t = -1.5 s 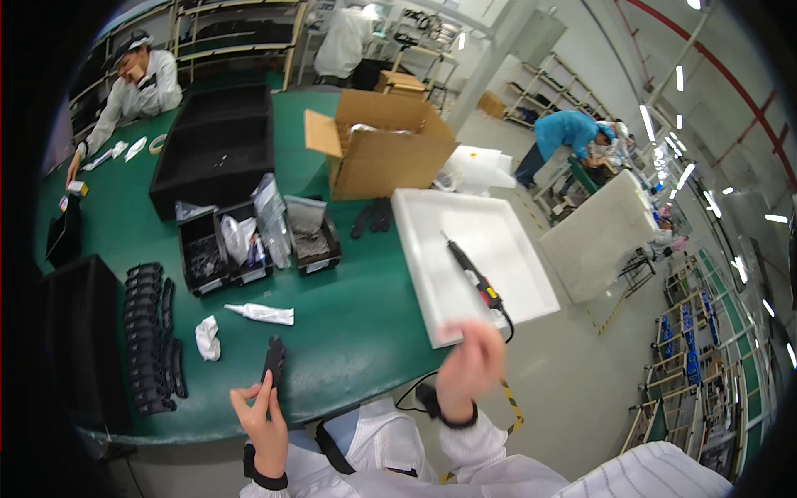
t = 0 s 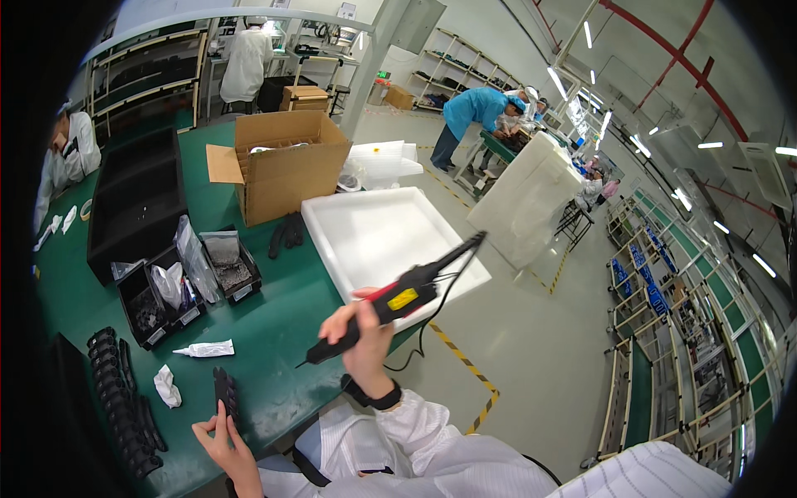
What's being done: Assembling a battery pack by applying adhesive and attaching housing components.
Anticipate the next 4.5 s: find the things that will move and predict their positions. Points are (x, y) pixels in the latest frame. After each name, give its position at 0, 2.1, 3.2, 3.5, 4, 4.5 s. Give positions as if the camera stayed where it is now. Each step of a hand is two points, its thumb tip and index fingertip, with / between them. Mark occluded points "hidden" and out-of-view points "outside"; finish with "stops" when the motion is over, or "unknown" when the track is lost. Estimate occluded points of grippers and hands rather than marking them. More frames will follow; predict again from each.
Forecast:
black and red electric screwdriver: (392, 304) (267, 355) (263, 359) (259, 364) stops
right hand: (361, 303)/(357, 290) (230, 366)/(234, 346) (223, 372)/(229, 351) stops

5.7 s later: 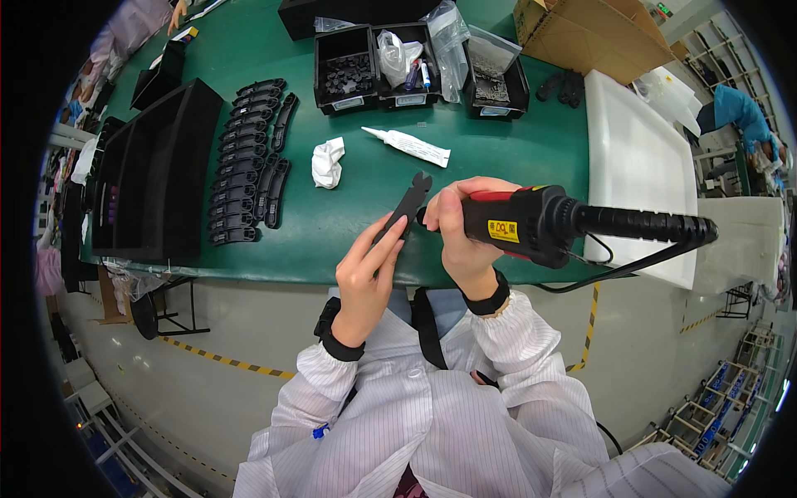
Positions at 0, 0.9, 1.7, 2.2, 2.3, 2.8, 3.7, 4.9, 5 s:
black and red electric screwdriver: (511, 222) (510, 197) (512, 189) (513, 187) (509, 183) (513, 197) (626, 236) (561, 242) (557, 242)
black plastic housing piece: (405, 209) (405, 206) (404, 206) (405, 205) (403, 205) (401, 210) (399, 220) (426, 223) (425, 222)
left hand: (395, 243)/(402, 219) (392, 240)/(398, 217) (394, 239)/(401, 214) (395, 236)/(401, 213) (394, 237)/(401, 213) (396, 238)/(402, 213) (374, 208)/(424, 205) (419, 239)/(413, 222) (418, 238)/(412, 220)
right hand: (436, 194)/(462, 182) (429, 183)/(457, 170) (424, 180)/(455, 161) (425, 177)/(455, 160) (425, 177)/(454, 160) (437, 177)/(458, 168) (619, 212)/(617, 195) (495, 218)/(519, 196) (488, 219)/(515, 197)

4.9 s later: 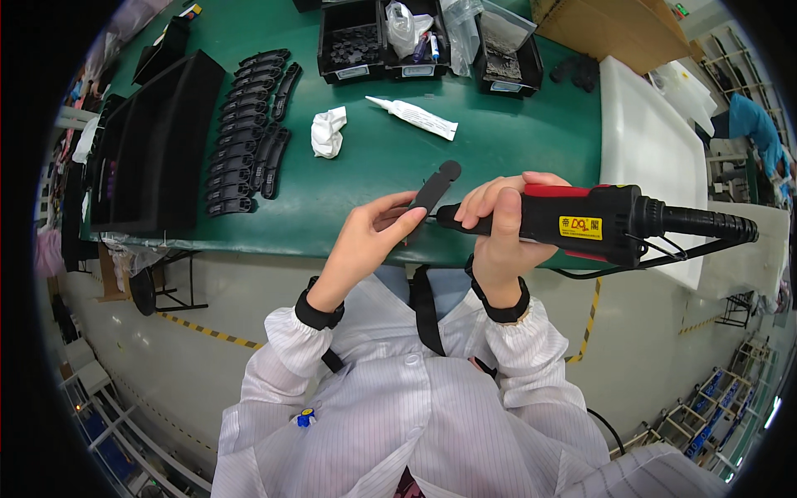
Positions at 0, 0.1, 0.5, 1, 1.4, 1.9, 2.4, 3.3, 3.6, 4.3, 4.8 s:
black and red electric screwdriver: (573, 220) (568, 221) (554, 221) (547, 223) (542, 227) (528, 237) (543, 203) (545, 209) (534, 194) (539, 211) (540, 204)
right hand: (503, 190)/(530, 168) (495, 190)/(525, 169) (474, 190)/(507, 169) (464, 191)/(501, 170) (458, 197)/(493, 176) (442, 206)/(477, 184) (459, 183)/(486, 164) (458, 179)/(483, 175) (447, 179)/(478, 162) (468, 181)/(483, 175) (470, 173)/(480, 169)

